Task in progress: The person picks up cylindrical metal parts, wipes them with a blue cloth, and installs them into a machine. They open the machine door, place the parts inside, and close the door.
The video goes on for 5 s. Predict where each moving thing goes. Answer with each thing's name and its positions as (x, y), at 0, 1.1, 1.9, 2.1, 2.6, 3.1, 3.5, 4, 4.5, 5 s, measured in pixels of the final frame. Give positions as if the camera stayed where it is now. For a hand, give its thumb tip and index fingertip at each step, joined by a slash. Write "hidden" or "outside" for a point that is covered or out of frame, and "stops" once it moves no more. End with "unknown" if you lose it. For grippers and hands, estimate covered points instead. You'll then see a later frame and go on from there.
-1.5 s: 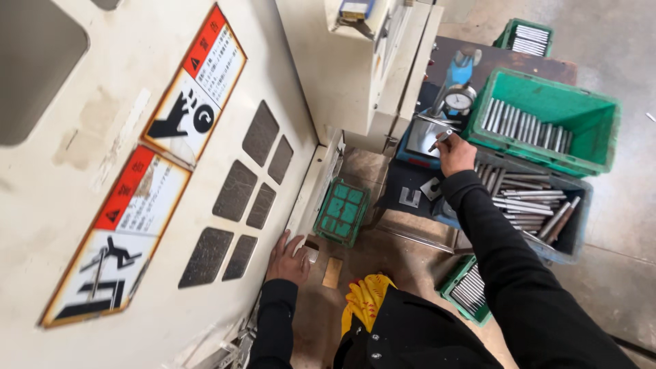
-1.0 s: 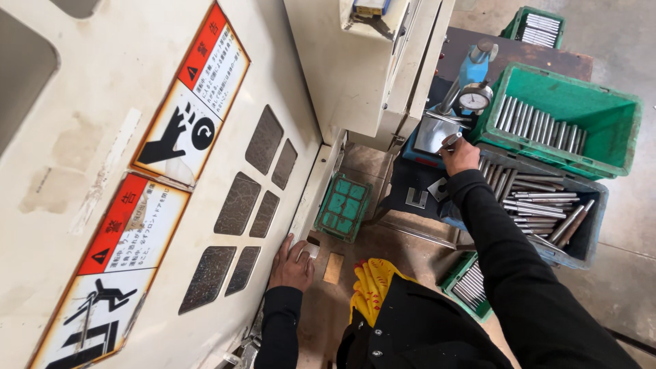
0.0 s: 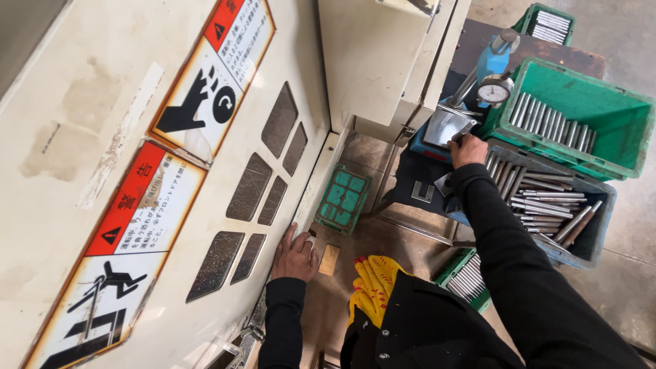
machined steel rod: (459, 134) (465, 121) (453, 124) (453, 124) (453, 124) hidden hidden hidden hidden hidden
cylindrical steel rod: hidden hidden hidden hidden (503, 186) (545, 182) outside outside outside outside
left hand: (314, 251)/(310, 245) (313, 251)/(310, 249) (314, 250)/(312, 245) (313, 250)/(310, 246) (311, 250)/(309, 248) (336, 310)/(340, 304) outside/(259, 354) outside outside outside
right hand: (450, 142)/(459, 141) (455, 130)/(462, 127) (458, 149)/(464, 143) (485, 175)/(500, 166) (488, 185)/(506, 190) (482, 176)/(493, 171) outside outside (27, 224)/(52, 197) outside/(17, 204)

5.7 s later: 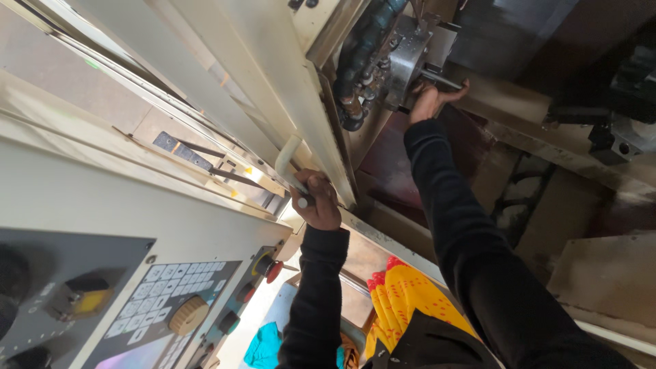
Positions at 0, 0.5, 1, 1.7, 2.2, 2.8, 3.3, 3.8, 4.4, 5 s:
cylindrical steel rod: (441, 79) (391, 82) (212, 98) hidden hidden hidden hidden hidden hidden hidden
cylindrical steel rod: (304, 202) (244, 207) hidden hidden outside outside (579, 244) outside hidden hidden
machined steel rod: hidden hidden hidden outside outside (619, 229) (468, 298) (368, 292) (377, 290) (373, 305)
cream sliding machine door with warning labels: hidden hidden (640, 259) outside outside stops
cream sliding machine door with handle: (251, 92) (164, 93) (77, 229) (147, 241) stops
left hand: (311, 178)/(319, 178) (248, 188)/(247, 179) (83, 255)/(80, 247) (276, 300)/(279, 297) outside/(572, 358) (606, 209)/(612, 218) (438, 290)/(441, 292) (351, 286)/(346, 273) (362, 282)/(356, 270) (355, 296)/(347, 287)
right hand: (428, 85)/(469, 81) (367, 104)/(404, 86) (504, 292)/(515, 303) (580, 367)/(628, 364) outside outside (575, 229)/(606, 208) outside outside/(633, 186) (622, 186)/(625, 157)

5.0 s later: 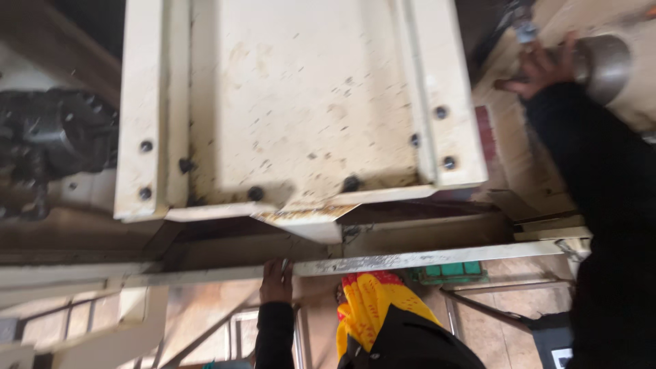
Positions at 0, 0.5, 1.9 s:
machined steel rod: (284, 266) (303, 275) (319, 303)
left hand: (289, 264)/(283, 258) (304, 278)/(296, 271) (317, 301)/(310, 296)
right hand: (507, 93)/(503, 63) (505, 65)/(472, 56) (433, 66)/(424, 67)

